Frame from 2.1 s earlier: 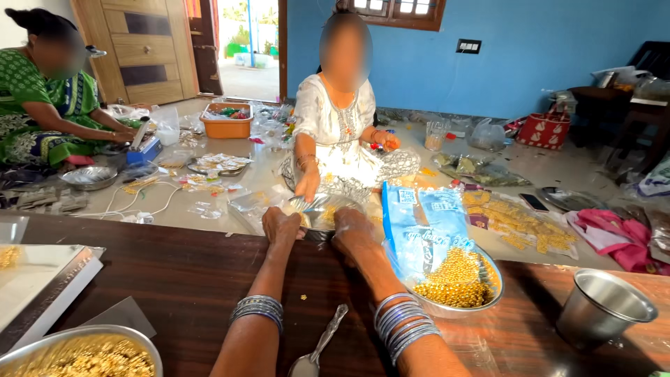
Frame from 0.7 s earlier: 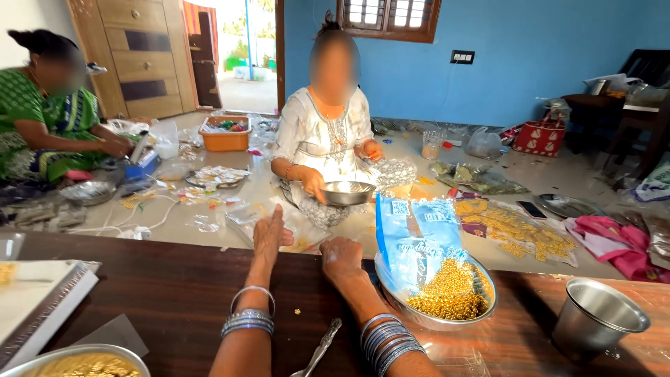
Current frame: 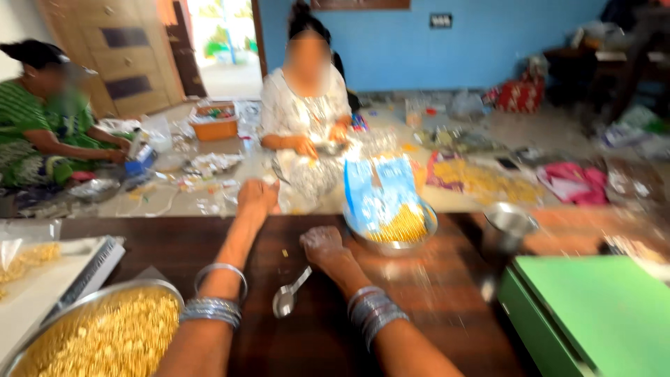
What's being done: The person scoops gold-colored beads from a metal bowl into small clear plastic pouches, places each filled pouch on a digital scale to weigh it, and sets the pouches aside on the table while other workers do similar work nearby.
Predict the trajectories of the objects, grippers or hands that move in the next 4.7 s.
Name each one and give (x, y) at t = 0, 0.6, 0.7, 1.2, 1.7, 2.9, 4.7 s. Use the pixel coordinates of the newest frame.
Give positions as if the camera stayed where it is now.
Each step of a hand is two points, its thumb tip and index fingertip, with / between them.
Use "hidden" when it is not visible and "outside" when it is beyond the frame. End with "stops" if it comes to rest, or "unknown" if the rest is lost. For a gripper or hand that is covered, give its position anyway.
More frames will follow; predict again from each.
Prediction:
steel bowl of round gold beads with blue bag: (393, 225) (397, 229) (399, 230) (398, 253) (424, 351) outside outside
left hand: (278, 180)/(272, 201) (373, 247)/(376, 238) (376, 255)/(379, 246) (371, 282)/(380, 275) outside (149, 369)/(169, 354) (10, 355)/(47, 322)
right hand: (306, 245)/(306, 246) (387, 327)/(378, 321) (411, 345)/(389, 329) outside outside outside unknown

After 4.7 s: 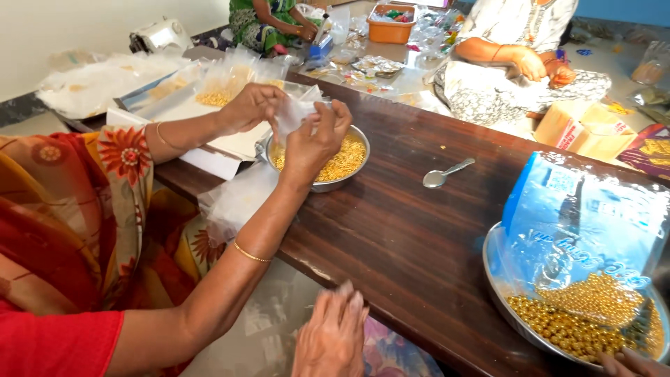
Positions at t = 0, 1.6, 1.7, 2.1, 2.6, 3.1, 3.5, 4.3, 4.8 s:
small clear plastic pouch: hidden hidden hidden (330, 212) (389, 219) (389, 219) (389, 219) (423, 228) (426, 241)
few empty clear plastic pouches: hidden (257, 205) (257, 205) (257, 205) (262, 201) (371, 245) (387, 240) (464, 292) (481, 301)
left hand: (306, 114)/(326, 103) (326, 233)/(295, 217) (329, 235)/(300, 218) (388, 269)/(361, 239) (298, 221)/(268, 205) (408, 269)/(383, 235) (424, 275)/(397, 231) (452, 303)/(435, 256) (480, 307)/(455, 260)

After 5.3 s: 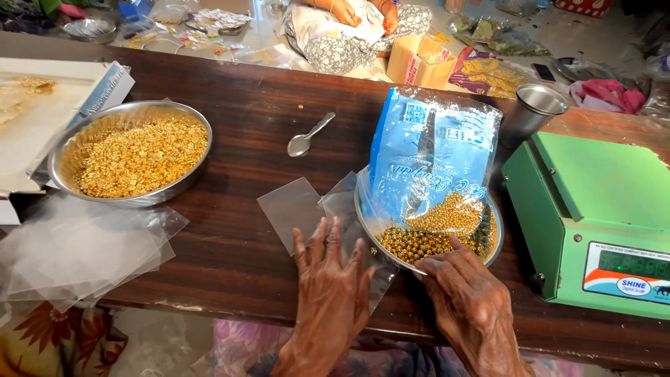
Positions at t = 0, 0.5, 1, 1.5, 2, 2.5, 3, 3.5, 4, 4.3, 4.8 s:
small clear plastic pouch: (292, 210) (292, 210) (290, 202) (288, 204) (303, 205) (299, 199) (411, 300) (374, 296) (338, 318) (360, 315) (367, 308)
few empty clear plastic pouches: (361, 241) (359, 242) (357, 254) stops
left hand: (372, 270)/(362, 241) (373, 270)/(374, 243) (336, 235)/(319, 205) (291, 205)/(266, 189) (294, 206)/(282, 194) (283, 195)/(276, 198) (418, 280)/(399, 240) (374, 293)/(348, 253) (331, 346)/(312, 285) (362, 345)/(339, 274) (336, 300)/(332, 271)
right hand: (422, 277)/(421, 263) (422, 278)/(418, 261) (426, 272)/(424, 260) (425, 274)/(422, 257) (428, 275)/(425, 262) (431, 281)/(426, 267) (459, 324)/(460, 251) (391, 341)/(393, 289) (380, 366)/(346, 334) (380, 351)/(369, 327) (393, 315)/(393, 290)

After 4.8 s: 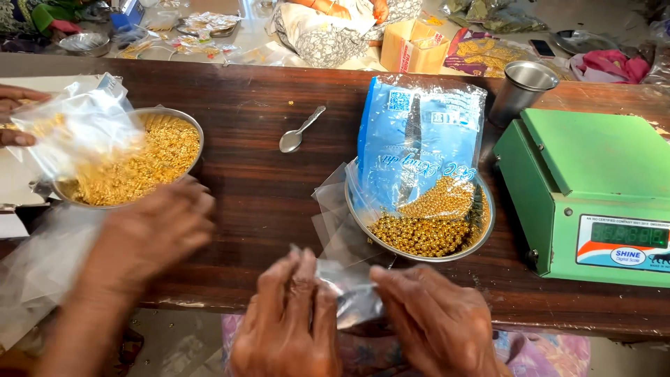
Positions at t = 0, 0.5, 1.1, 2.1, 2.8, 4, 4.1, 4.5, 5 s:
small clear plastic pouch: (348, 293) (330, 278) (325, 266) (321, 249) hidden (365, 274) (361, 270) (368, 272) (356, 244)
left hand: (320, 288)/(315, 260) (328, 297)/(321, 292) (297, 272)/(297, 251) (119, 184)/(180, 151) unknown
right hand: (378, 299)/(374, 274) (345, 340)/(333, 306) (412, 281)/(395, 246) (416, 250)/(414, 217) (428, 216)/(424, 206) (370, 252)/(352, 244) (360, 258)/(347, 250) (356, 263)/(346, 251) (452, 224)/(454, 209)

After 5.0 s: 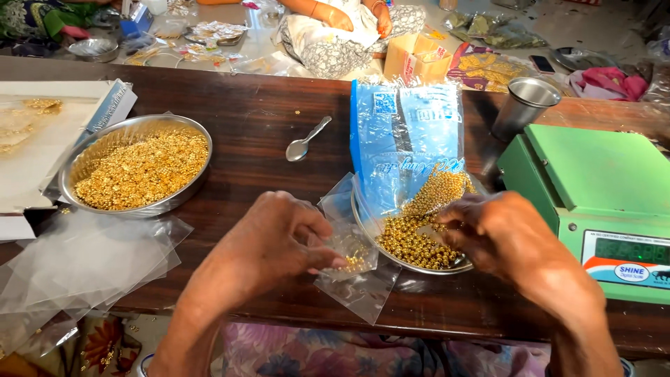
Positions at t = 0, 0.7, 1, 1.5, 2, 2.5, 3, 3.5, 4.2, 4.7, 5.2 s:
small clear plastic pouch: (348, 254) (339, 240) (338, 239) (336, 248) (349, 261) (337, 255) (376, 235) (458, 201) (566, 173) outside outside
left hand: (340, 264)/(324, 242) (326, 243)/(316, 237) (336, 253)/(322, 232) (342, 267)/(320, 247) (358, 271)/(333, 262) (346, 269)/(324, 259) (361, 244)/(351, 230) (432, 171)/(434, 180) (545, 145)/(528, 153) outside outside
right hand: (443, 237)/(445, 222) (412, 251)/(422, 229) (408, 249)/(418, 228) (419, 227)/(415, 212) (333, 238)/(333, 231) (335, 249)/(324, 228) (475, 213)/(474, 202) (478, 236)/(479, 227) (537, 264)/(533, 252) (544, 288)/(549, 292) (540, 308)/(558, 309)

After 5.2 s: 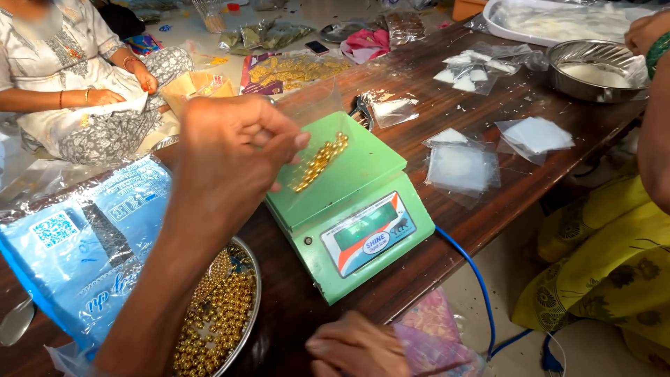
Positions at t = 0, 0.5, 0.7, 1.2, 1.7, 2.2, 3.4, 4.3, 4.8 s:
small clear plastic pouch: (314, 150) (184, 194) (170, 194) (168, 204) (175, 207) (183, 201) (178, 206) (186, 217) (191, 216)
left hand: (302, 133)/(295, 143) (132, 186)/(125, 175) (101, 195)/(104, 181) (109, 198)/(103, 190) (122, 203)/(107, 192) (131, 211)/(119, 199) (126, 208)/(107, 199) (146, 220)/(135, 204) (152, 221)/(143, 206)
right hand: (309, 349)/(316, 344) (374, 294)/(373, 280) (367, 300)/(364, 281) (369, 295)/(360, 276) (370, 296)/(359, 275) (378, 297)/(369, 272) (413, 287)/(412, 266) (406, 288)/(407, 269) (409, 292)/(408, 268)

